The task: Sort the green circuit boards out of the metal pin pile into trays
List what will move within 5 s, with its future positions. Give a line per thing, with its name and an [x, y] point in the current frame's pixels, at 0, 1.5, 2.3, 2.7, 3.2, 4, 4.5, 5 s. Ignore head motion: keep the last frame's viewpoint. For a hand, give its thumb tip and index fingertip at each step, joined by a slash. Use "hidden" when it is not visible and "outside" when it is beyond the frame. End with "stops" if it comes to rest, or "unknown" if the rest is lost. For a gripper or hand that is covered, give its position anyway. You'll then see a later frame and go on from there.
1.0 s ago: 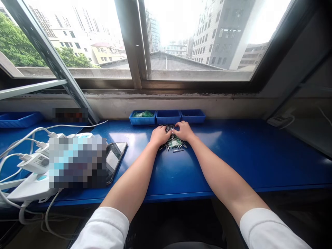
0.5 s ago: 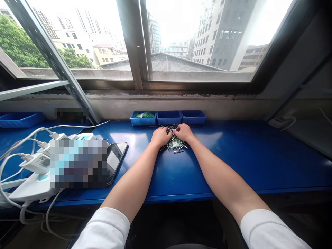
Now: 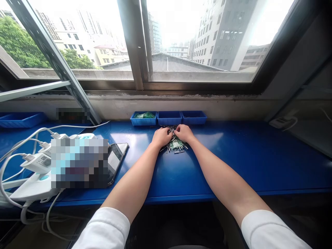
small metal pin: hidden [172, 126] [172, 127] [172, 126] [187, 114] hidden hidden hidden
left hand: [172, 132]/[171, 133] [172, 129]/[174, 126] [168, 127]/[171, 127] [169, 127]/[170, 124] [166, 129]/[164, 129] [168, 131]/[168, 132] [168, 127]/[170, 130] [174, 129]/[175, 128]
right hand: [175, 131]/[176, 132] [171, 126]/[173, 125] [174, 125]/[174, 126] [177, 124]/[175, 126] [181, 126]/[186, 116] [172, 133]/[175, 132] [173, 128]/[171, 129] [175, 122]/[177, 131]

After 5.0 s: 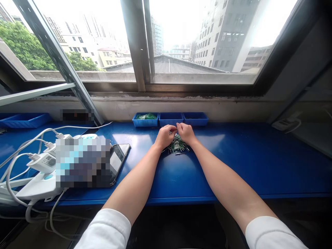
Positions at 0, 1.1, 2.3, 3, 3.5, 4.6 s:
small metal pin: [176, 127] [185, 117] hidden hidden hidden hidden
left hand: [176, 130]/[177, 130] [164, 130]/[165, 129] [166, 131]/[167, 130] [171, 133]/[172, 133] [170, 132]/[170, 134] [171, 128]/[174, 128]
right hand: [177, 123]/[179, 132] [182, 122]/[186, 115] [181, 128]/[180, 125] [175, 133]/[177, 135] [175, 133]/[175, 134] [179, 123]/[181, 133]

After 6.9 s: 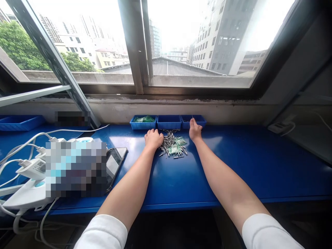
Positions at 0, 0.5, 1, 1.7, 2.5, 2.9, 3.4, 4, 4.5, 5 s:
left hand: [161, 133]/[159, 131] [168, 134]/[164, 132] [171, 134]/[168, 133] [173, 139]/[171, 135] [171, 136]/[170, 132] [170, 136]/[172, 138] [170, 137]/[173, 138] [170, 137]/[172, 138] [170, 138]/[172, 137] [173, 134]/[176, 132]
right hand: [192, 119]/[193, 118] [191, 119]/[193, 118] [190, 119]/[192, 117] [172, 132]/[174, 130] [172, 132]/[174, 131] [171, 132]/[174, 131] [172, 132]/[174, 130] [172, 132]/[175, 132] [177, 133]/[176, 136] [175, 127]/[174, 133]

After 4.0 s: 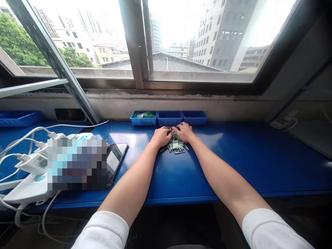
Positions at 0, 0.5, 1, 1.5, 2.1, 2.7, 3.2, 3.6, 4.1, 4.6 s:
small metal pin: hidden hidden [174, 125] [171, 125] [181, 115] hidden hidden hidden hidden hidden
left hand: [171, 133]/[172, 134] [171, 133]/[172, 133] [174, 129]/[176, 127] [169, 126]/[171, 126] [162, 128]/[161, 125] [164, 129]/[164, 127] [172, 132]/[170, 129] [173, 133]/[171, 131] [173, 133]/[170, 132] [172, 132]/[170, 128]
right hand: [172, 128]/[175, 128] [178, 129]/[176, 131] [175, 123]/[175, 128] [173, 124]/[172, 126] [175, 125]/[180, 115] [173, 125]/[177, 117] [174, 130]/[175, 127] [173, 131]/[173, 131] stops

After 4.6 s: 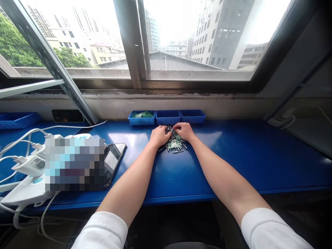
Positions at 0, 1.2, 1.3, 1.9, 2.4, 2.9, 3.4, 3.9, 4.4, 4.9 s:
small metal pin: [173, 128] [173, 121] [178, 116] hidden hidden hidden hidden hidden hidden hidden
left hand: [170, 131]/[168, 128] [165, 126]/[168, 123] [163, 126]/[166, 123] [164, 130]/[165, 127] [164, 130]/[166, 129] [164, 131]/[166, 130] [166, 130]/[166, 129] [166, 131]/[166, 128] [167, 130]/[168, 131] [171, 130]/[172, 129]
right hand: [176, 129]/[172, 129] [176, 124]/[174, 121] [179, 123]/[178, 117] [181, 126]/[186, 115] [181, 125]/[184, 116] [169, 134]/[169, 130] [170, 132]/[169, 132] [170, 132]/[171, 133] [169, 131]/[169, 130] [171, 124]/[173, 125]

